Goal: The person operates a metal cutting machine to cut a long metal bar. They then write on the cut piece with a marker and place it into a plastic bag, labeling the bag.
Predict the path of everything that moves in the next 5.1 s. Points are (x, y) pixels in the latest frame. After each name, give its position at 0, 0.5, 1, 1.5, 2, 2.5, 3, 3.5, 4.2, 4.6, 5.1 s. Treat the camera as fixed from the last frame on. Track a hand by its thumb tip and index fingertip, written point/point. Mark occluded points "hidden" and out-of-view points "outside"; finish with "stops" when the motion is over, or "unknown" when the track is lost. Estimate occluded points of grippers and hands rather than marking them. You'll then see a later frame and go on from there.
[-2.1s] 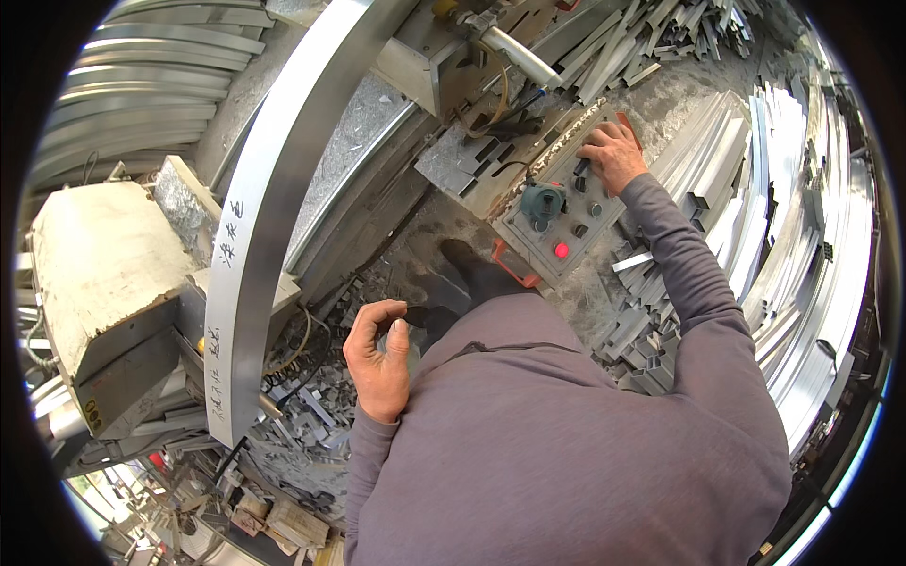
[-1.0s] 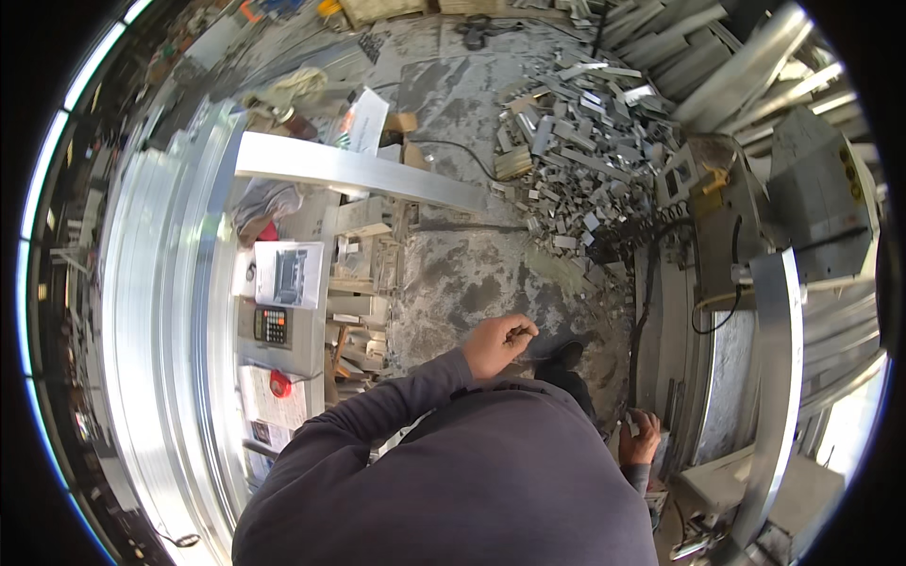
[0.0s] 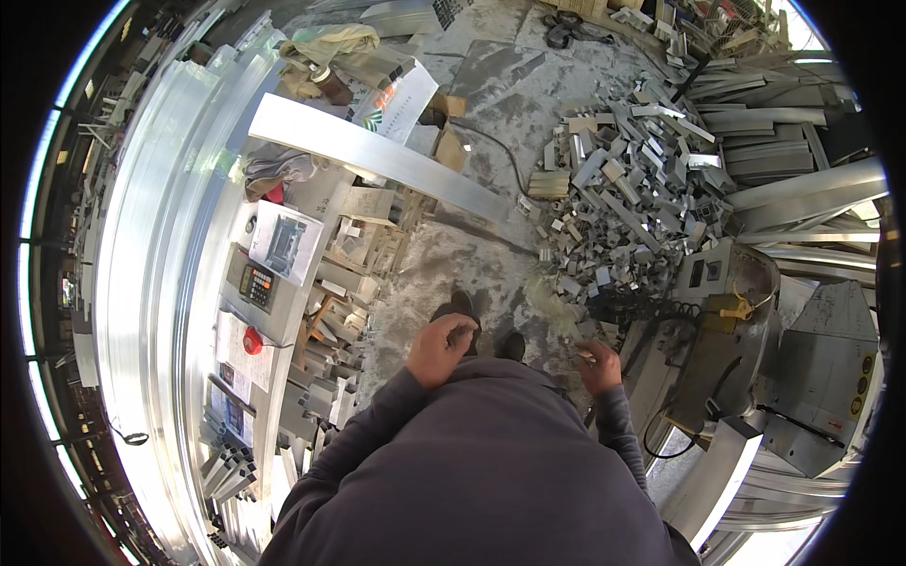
pink round object in a clear plastic bag: hidden hidden hidden (383, 85) (383, 85) (383, 85) (383, 85) (381, 86) (386, 77) (404, 55) (434, 46)
left hand: (469, 335)/(473, 325) (443, 172)/(445, 167) (403, 101)/(409, 97) (431, 31)/(435, 30) outside outside (408, 57)/(407, 64) (369, 90)/(376, 100) (375, 80)/(377, 86) (401, 54)/(403, 57) (432, 31)/(435, 36)
right hand: (581, 360)/(580, 346) (556, 249)/(554, 239) (590, 220)/(597, 219) (578, 98)/(577, 103) (593, 49)/(592, 53) (548, 12)/(548, 14) outside outside outside outside (381, 13)/(362, 15)

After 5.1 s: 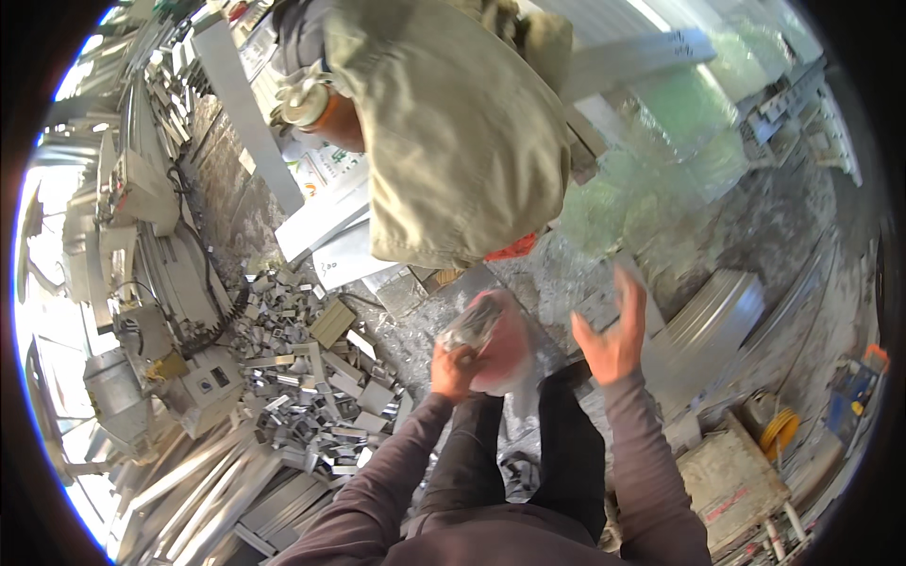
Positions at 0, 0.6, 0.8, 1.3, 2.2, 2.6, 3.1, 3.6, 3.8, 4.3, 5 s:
pink round object in a clear plastic bag: (488, 340) (400, 393) (396, 397) (384, 394) (352, 398) (367, 384) (399, 361) (402, 267) (421, 243) (456, 232) (517, 222)
khaki jacket: (453, 134) (431, 98) (435, 93) (540, 50) (519, 339) (386, 291) (342, 250) stops
left hand: (485, 363)/(474, 358) (408, 406)/(396, 407) (402, 406)/(392, 408) (391, 404)/(384, 405) (354, 411)/(357, 416) (358, 403)/(357, 408) (357, 373)/(363, 378) (343, 282)/(361, 274) (348, 271)/(364, 260) (421, 254)/(420, 250) (399, 455)/(400, 446)
right hand: (581, 321)/(616, 276) (421, 137)/(496, 52) (439, 130)/(501, 47) (612, 93)/(623, 63) (558, 331)/(547, 327) (446, 235)/(440, 233) (426, 239)/(428, 235) (426, 270)/(429, 258) (443, 249)/(445, 240) (461, 236)/(467, 227) (530, 413)/(541, 392)

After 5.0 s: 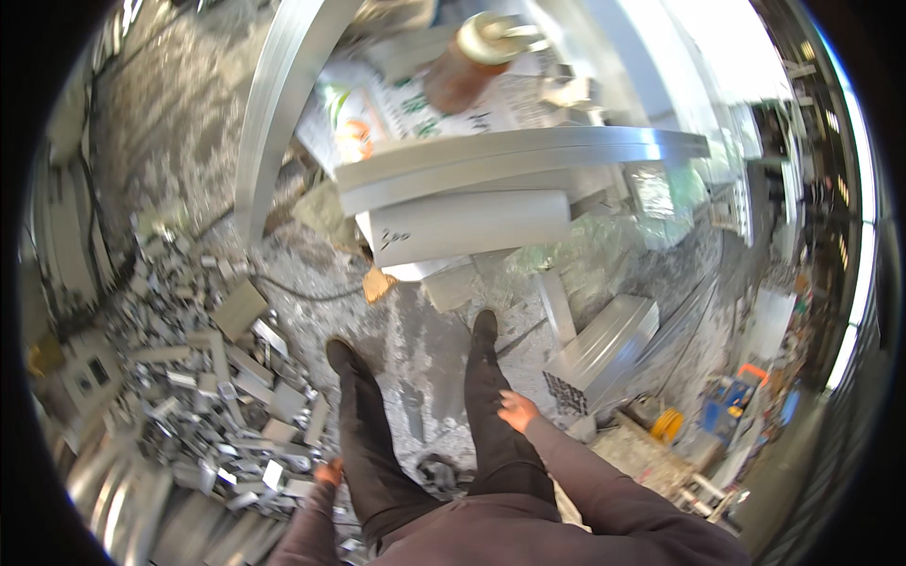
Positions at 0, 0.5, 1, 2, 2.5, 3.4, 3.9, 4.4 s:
pink round object in a clear plastic bag: (510, 229) (595, 237) stops
white woven bag with green and red print: hidden hidden (530, 205) (530, 205) (533, 200) (553, 207) (582, 212) (592, 213)
left hand: (346, 470)/(341, 460) (412, 465)/(414, 447) (490, 366)/(472, 359) (469, 198)/(461, 189) (471, 190)/(463, 187) (492, 199)/(481, 195) (538, 239)/(536, 232) (543, 244)/(540, 242)
right hand: (497, 411)/(501, 391) (566, 401)/(566, 389) (589, 412)/(589, 403) (526, 439)/(545, 421) (532, 438)/(550, 420) (535, 437)/(551, 418) (540, 431)/(558, 411) (539, 432)/(557, 412)

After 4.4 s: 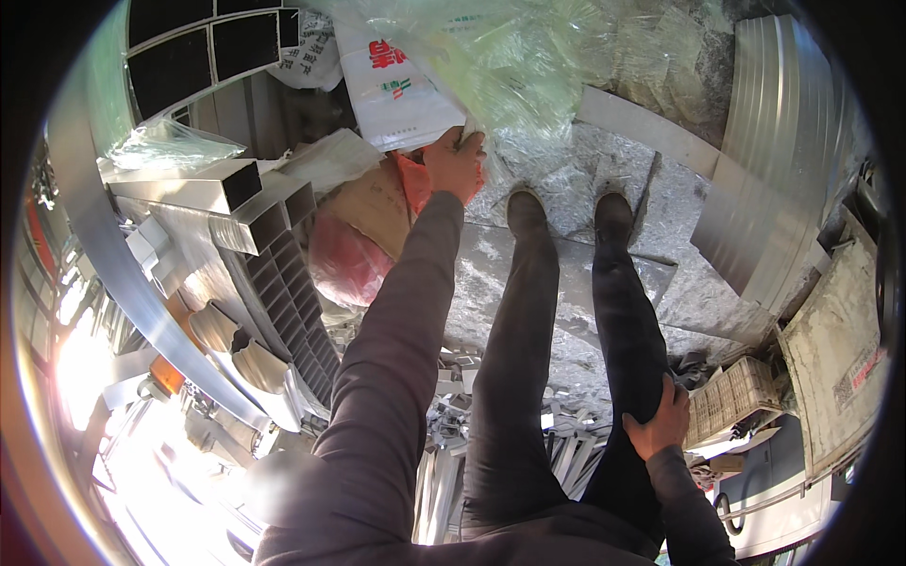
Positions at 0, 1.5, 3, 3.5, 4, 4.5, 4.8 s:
white woven bag with green and red print: (399, 82) (468, 521) outside outside outside (251, 559) (219, 512)
left hand: (479, 136)/(479, 132) outside (449, 547)/(460, 523) (478, 530)/(479, 521) (354, 561)/(351, 558) (274, 507)/(264, 505) (261, 491)/(252, 482)
right hand: (632, 420)/(670, 374) (621, 490)/(674, 454) outside outside (358, 509)/(352, 506) (264, 530)/(248, 524) (236, 489)/(233, 490)

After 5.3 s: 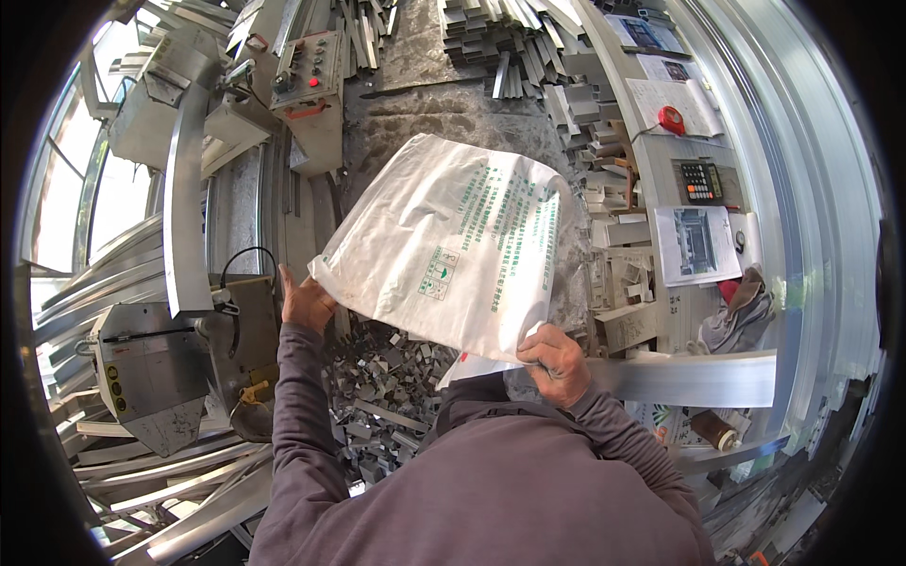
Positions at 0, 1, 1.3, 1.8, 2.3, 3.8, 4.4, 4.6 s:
white woven bag with green and red print: (450, 248) (550, 81) (560, 60) (571, 40) (573, 20) (633, 88) (644, 109) (652, 116)
red tape measure: (671, 120) (671, 120) (671, 120) (671, 120) (672, 122) (692, 99) stops
left hand: (282, 269)/(334, 260) (477, 66)/(501, 69) (521, 21)/(531, 23) (537, 11)/(543, 14) (552, 6)/(556, 12) (631, 38)/(632, 43) (655, 77)/(659, 82) (658, 83)/(661, 86)
right hand: (531, 365)/(527, 360) (569, 110)/(601, 72) (599, 109)/(599, 105) (615, 124)/(619, 122) (656, 123)/(680, 123) (607, 152)/(616, 147) (616, 150)/(617, 158) (627, 152)/(641, 167)

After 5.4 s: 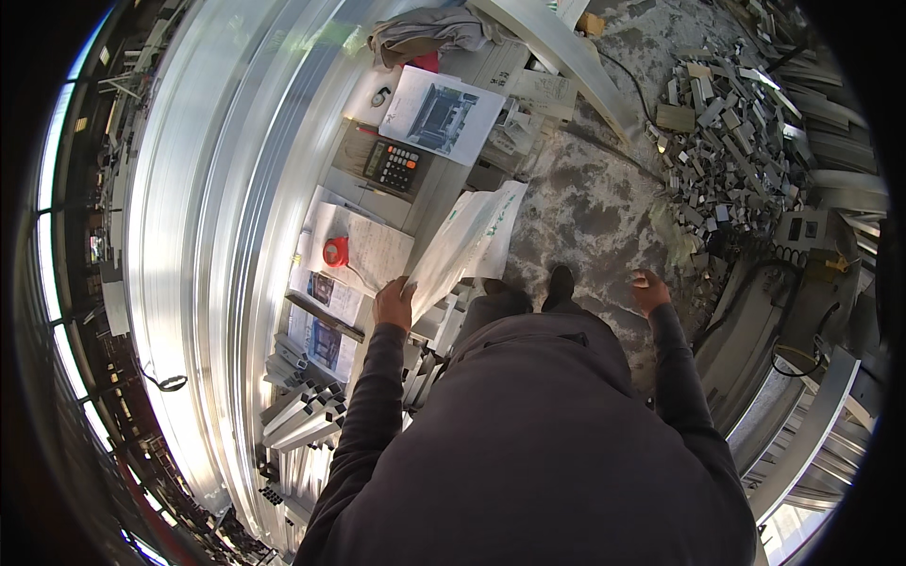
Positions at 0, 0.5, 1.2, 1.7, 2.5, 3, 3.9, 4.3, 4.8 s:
white woven bag with green and red print: (464, 243) (501, 240) (527, 247) (488, 283) (417, 239) (402, 245) stops
black marker: hidden hidden hidden (669, 525) (533, 179) (381, 135) (396, 89) (413, 89) (359, 80)
black calculator: (392, 166) (392, 166) (392, 166) (392, 166) (392, 166) (394, 165) (353, 157) stops
printed sheets with a gray pavilion picture: (440, 116) (440, 116) (440, 116) (440, 116) (440, 116) (440, 116) (440, 116) (449, 124) (389, 123)
gray cloth: (429, 33) (429, 33) (429, 33) (429, 33) (429, 33) (429, 33) (379, 58) (360, 72) (360, 72)
left hand: (413, 286)/(405, 278) (445, 272)/(436, 259) (480, 268)/(472, 247) (452, 307)/(434, 285) (382, 248)/(384, 241) (384, 258)/(372, 249) stops
right hand: (634, 287)/(634, 276) (635, 407)/(640, 399) (630, 524)/(635, 529) (666, 517)/(673, 522) (520, 189)/(532, 184) (383, 146)/(383, 141) (399, 93)/(396, 89) (417, 90)/(413, 86) (365, 86)/(356, 81)

